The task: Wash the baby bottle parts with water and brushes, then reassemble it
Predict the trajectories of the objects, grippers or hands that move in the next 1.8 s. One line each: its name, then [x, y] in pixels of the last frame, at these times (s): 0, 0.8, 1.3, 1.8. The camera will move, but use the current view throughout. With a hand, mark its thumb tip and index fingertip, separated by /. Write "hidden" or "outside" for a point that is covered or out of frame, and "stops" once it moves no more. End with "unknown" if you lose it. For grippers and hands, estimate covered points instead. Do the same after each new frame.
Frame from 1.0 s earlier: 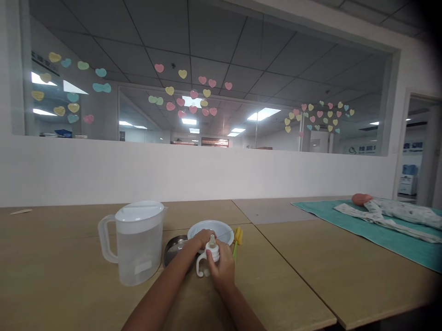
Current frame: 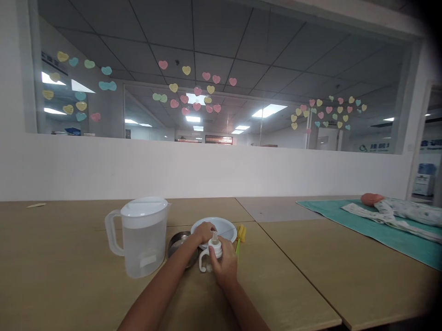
left hand: [214, 228]/[213, 227] [189, 232]/[186, 234] [189, 231]/[188, 239] unknown

